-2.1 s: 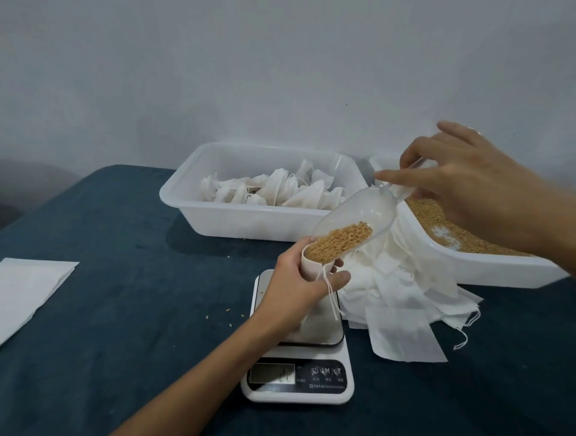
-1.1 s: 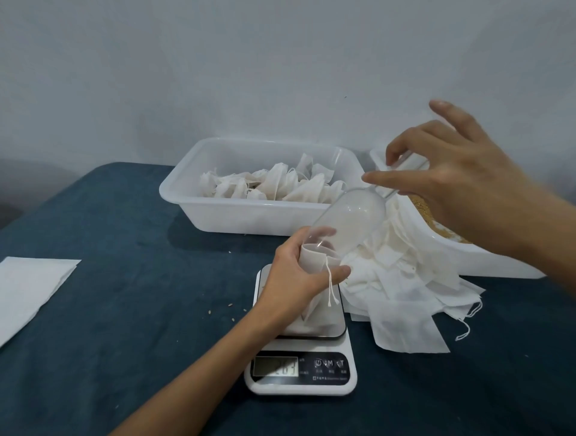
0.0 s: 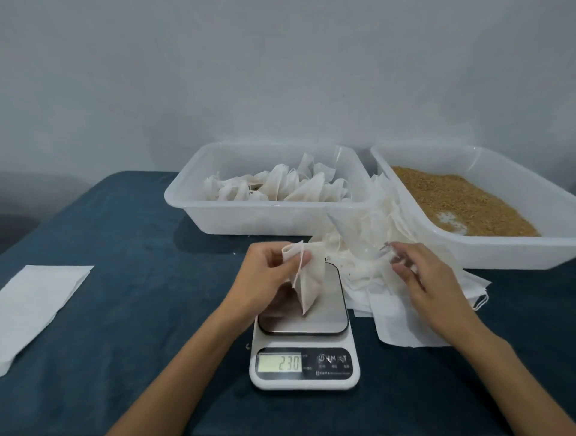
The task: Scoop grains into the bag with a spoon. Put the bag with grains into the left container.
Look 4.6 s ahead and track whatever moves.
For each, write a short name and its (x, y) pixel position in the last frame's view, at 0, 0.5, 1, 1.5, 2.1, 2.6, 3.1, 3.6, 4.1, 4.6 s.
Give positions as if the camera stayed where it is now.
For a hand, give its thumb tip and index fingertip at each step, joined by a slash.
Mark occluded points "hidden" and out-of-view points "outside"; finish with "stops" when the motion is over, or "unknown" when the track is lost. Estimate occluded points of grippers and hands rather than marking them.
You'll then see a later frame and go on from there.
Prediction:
clear plastic scoop: (362, 236) (371, 233) (426, 197) (450, 183) (442, 201) (444, 206) stops
white drawstring bag: (306, 274) (244, 149) (257, 167) stops
white drawstring bag: (403, 321) (403, 321) (403, 321) (403, 321) (425, 325) (401, 303) (328, 244) (344, 235) (340, 228) (342, 230)
left hand: (307, 256)/(309, 267) (240, 136)/(237, 150) (230, 158)/(232, 153) (312, 210)/(319, 210) (411, 310)/(401, 295) (377, 276)/(384, 265) (332, 230)/(326, 224) (329, 221)/(327, 217) (319, 226)/(323, 232) (318, 223)/(324, 230)
right hand: (396, 265)/(387, 244) (400, 266)/(394, 246) (446, 239)/(433, 225) (471, 191)/(477, 198) (456, 178)/(459, 176) (406, 230)/(404, 236) (320, 253)/(330, 244) (362, 235)/(358, 225) (362, 229)/(364, 234) (357, 232)/(348, 236)

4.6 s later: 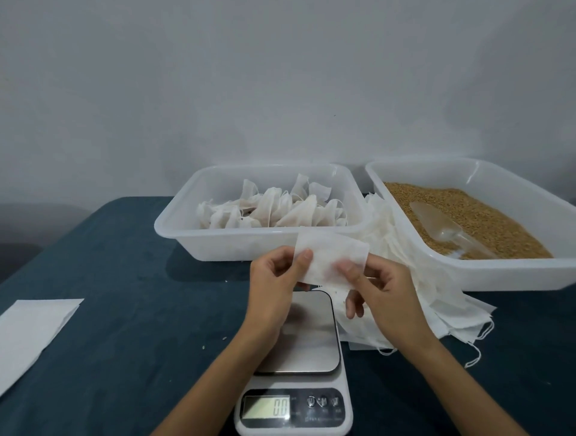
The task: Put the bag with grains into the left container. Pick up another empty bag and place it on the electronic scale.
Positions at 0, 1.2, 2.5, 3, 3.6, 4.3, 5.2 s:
clear plastic scoop: (439, 225) (439, 225) (442, 226) (451, 242) (456, 225) (365, 242) (348, 243)
white drawstring bag: (329, 259) (348, 293) (318, 280) (313, 276) (308, 274) (296, 293) (301, 294)
left hand: (307, 251)/(313, 258) (358, 307)/(359, 256) (349, 281)/(336, 267) (346, 276)/(334, 261) (340, 273)/(330, 257) (327, 300)/(318, 275) (331, 305)/(317, 270)
right hand: (345, 262)/(336, 266) (377, 237)/(336, 269) (479, 244)/(479, 236) (495, 244)/(490, 249) (508, 236)/(499, 232) (413, 247)/(390, 231) (409, 220)/(364, 209)

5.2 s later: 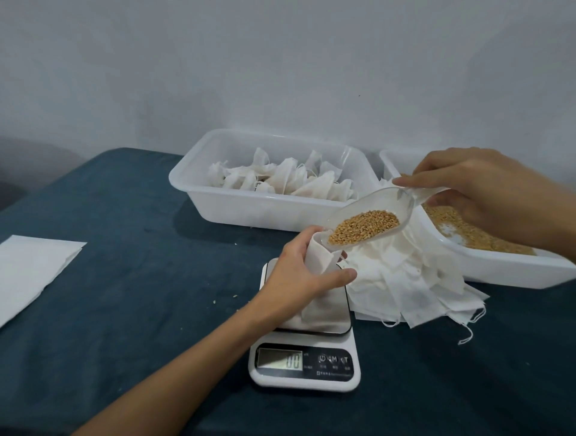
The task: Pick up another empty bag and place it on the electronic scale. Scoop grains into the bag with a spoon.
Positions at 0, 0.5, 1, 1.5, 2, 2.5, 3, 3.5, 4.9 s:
clear plastic scoop: (371, 218) (368, 216) (366, 216) (361, 216) (355, 214) (424, 163) (448, 221) hidden (450, 217)
white drawstring bag: (321, 261) (320, 261) (320, 261) (316, 260) (316, 262) (317, 263) (323, 276) (336, 289) (231, 161)
left hand: (354, 272)/(340, 240) (352, 273)/(340, 240) (352, 273)/(340, 238) (352, 266)/(336, 239) (348, 262)/(333, 236) (351, 263)/(334, 232) (323, 222)/(328, 228) (336, 242)/(330, 233) (226, 141)/(228, 141)
right hand: (435, 203)/(395, 187) (434, 192)/(394, 179) (440, 191)/(394, 180) (435, 191)/(391, 177) (441, 172)/(391, 169) (456, 191)/(457, 167) (467, 247)/(479, 240) (425, 201)/(422, 204) (399, 234)/(385, 241)

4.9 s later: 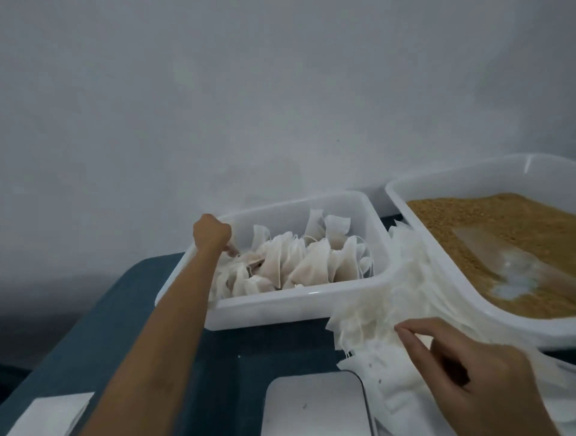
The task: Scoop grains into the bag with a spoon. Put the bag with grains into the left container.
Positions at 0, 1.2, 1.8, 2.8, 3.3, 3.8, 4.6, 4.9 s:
white drawstring bag: (229, 250) (241, 238) stops
white drawstring bag: hidden (532, 435) (408, 353) (329, 340) (332, 351) (329, 346) (335, 329) (331, 353)
left hand: (219, 233)/(219, 233) outside (362, 324)/(368, 333) (349, 352)/(341, 349) (328, 335)/(325, 349) (324, 332)/(299, 295) (309, 326)/(318, 334) (302, 321)/(313, 335)
right hand: (409, 339)/(396, 345) (552, 272)/(535, 290) (527, 294)/(515, 300) (346, 343)/(352, 356) (359, 339)/(354, 342) (359, 327)/(349, 328) (365, 319)/(355, 336) (357, 329)/(352, 345)

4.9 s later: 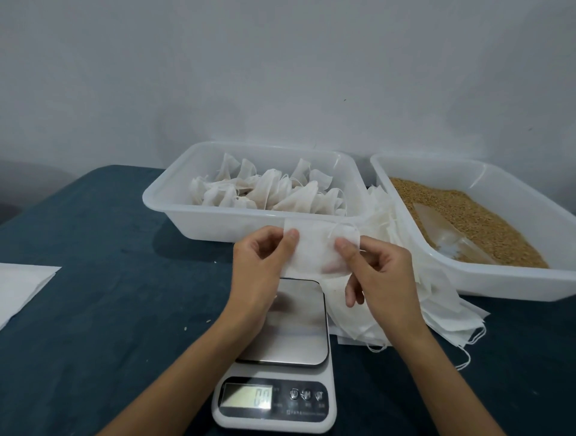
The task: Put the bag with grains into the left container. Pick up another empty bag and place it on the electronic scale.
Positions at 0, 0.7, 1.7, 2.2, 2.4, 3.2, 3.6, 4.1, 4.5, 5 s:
clear plastic scoop: (441, 232) (441, 232) (439, 230) (495, 205) (496, 214) (439, 232) (442, 205) (362, 233) (357, 236) (342, 241)
white drawstring bag: (320, 248) (317, 256) (285, 256) (287, 260) (287, 261) (284, 260) (293, 273) stops
left hand: (294, 229)/(299, 243) (292, 235)/(302, 240) (316, 264)/(306, 234) (316, 265)/(306, 247) (316, 266)/(307, 249) (315, 264)/(304, 246) (323, 280)/(315, 259) (328, 282)/(316, 259) (327, 281)/(321, 260) (326, 275)/(323, 254)
right hand: (341, 238)/(333, 251) (340, 240)/(333, 261) (467, 241)/(481, 220) (516, 229)/(530, 213) (527, 229)/(532, 215) (461, 243)/(459, 232) (467, 222)/(463, 198) (413, 235)/(385, 205) (413, 225)/(380, 200) (406, 217)/(369, 198)

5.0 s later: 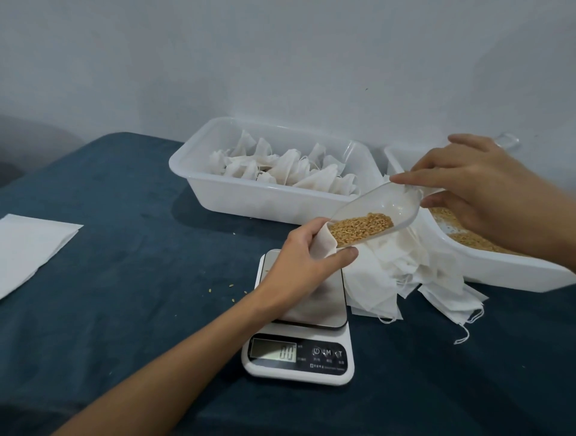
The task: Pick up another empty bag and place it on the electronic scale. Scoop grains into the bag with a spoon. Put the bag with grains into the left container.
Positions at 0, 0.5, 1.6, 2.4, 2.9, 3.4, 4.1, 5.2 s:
clear plastic scoop: (373, 216) (370, 202) (366, 198) (439, 168) (441, 219) (445, 219) (452, 217) (452, 217)
white drawstring bag: (324, 245) (323, 240) (317, 242) (316, 247) (324, 247) (319, 248) (269, 156) hidden
left hand: (355, 246)/(351, 229) (348, 246)/(345, 228) (349, 250)/(333, 220) (343, 249)/(334, 218) (351, 256)/(343, 221) (343, 248)/(338, 221) (279, 126)/(290, 136) (343, 109)/(336, 112)
right hand: (430, 200)/(399, 179) (423, 178)/(389, 162) (418, 174)/(392, 151) (459, 197)/(461, 177) (467, 233)/(468, 225) (435, 189)/(439, 174) (359, 226)/(355, 220) (419, 210)/(418, 210)

